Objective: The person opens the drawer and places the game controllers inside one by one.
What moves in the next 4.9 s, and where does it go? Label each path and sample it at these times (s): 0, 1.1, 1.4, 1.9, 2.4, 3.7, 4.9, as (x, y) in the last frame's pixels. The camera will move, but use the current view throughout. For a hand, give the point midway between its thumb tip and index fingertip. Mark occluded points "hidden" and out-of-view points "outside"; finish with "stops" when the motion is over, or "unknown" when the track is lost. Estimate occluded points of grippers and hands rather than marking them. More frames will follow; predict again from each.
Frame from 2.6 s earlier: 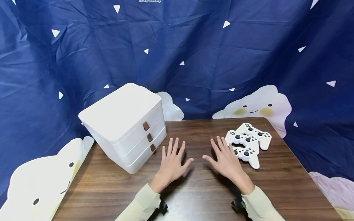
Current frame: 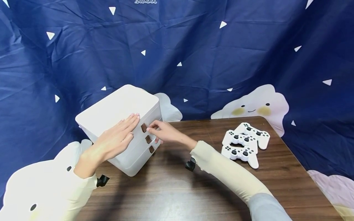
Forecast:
white plastic drawer with brown tab: (140, 130) (142, 130) (147, 132) (155, 137) (159, 140) (161, 142) (161, 142)
right hand: (152, 130) (152, 131) (158, 134) (168, 140) (174, 144) (202, 146) (256, 147)

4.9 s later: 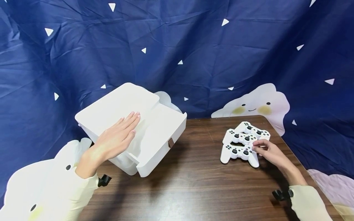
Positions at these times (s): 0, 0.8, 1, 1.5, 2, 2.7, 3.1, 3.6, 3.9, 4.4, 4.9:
white game controller: (240, 152) (234, 154) (235, 154) (234, 154) (233, 154) (232, 144) (231, 133) (225, 118) (219, 112) (202, 104) (181, 105)
right hand: (256, 146) (247, 154) (244, 153) (243, 153) (244, 153) (242, 143) (241, 132) (234, 116) (229, 109) (212, 101) (191, 100)

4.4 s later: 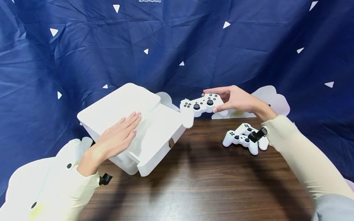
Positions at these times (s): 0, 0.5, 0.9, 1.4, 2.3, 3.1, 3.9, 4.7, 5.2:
white game controller: (202, 104) (182, 105) (168, 112) (154, 119) (149, 127) (152, 127) (153, 128) stops
right hand: (212, 101) (192, 100) (178, 106) (164, 110) (157, 120) (162, 122) (162, 120) (169, 119) (179, 125)

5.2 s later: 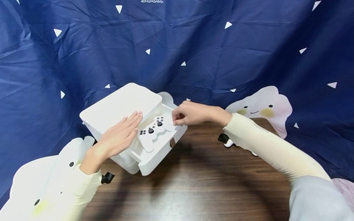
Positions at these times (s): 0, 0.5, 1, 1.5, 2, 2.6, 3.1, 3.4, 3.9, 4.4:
white plastic drawer with brown tab: (163, 141) (163, 141) (163, 141) (164, 141) (164, 141) (164, 142) (162, 139) (158, 135) (149, 128) (144, 127)
right hand: (180, 125) (186, 144) (181, 147) (179, 148) (178, 148) (176, 146) (173, 142) (168, 139) (156, 132) (149, 128)

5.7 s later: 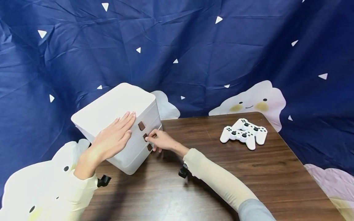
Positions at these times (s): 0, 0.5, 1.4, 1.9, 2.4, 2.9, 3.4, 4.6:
white plastic drawer with brown tab: (141, 141) (141, 140) (142, 140) (147, 142) (153, 144) (158, 147) (161, 148) (162, 148)
right hand: (151, 138) (152, 139) (153, 140) (159, 142) (167, 146) (174, 148) (177, 149) (205, 143)

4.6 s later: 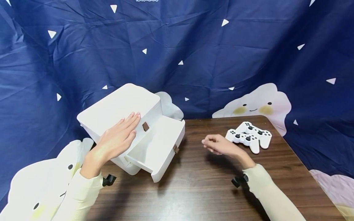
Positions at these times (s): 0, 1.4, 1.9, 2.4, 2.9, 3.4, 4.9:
white game controller: (243, 138) (243, 138) (240, 138) (238, 139) (238, 140) (238, 140) (219, 121)
right hand: (208, 145) (260, 138) (255, 142) (249, 142) (248, 142) (249, 142) (230, 120)

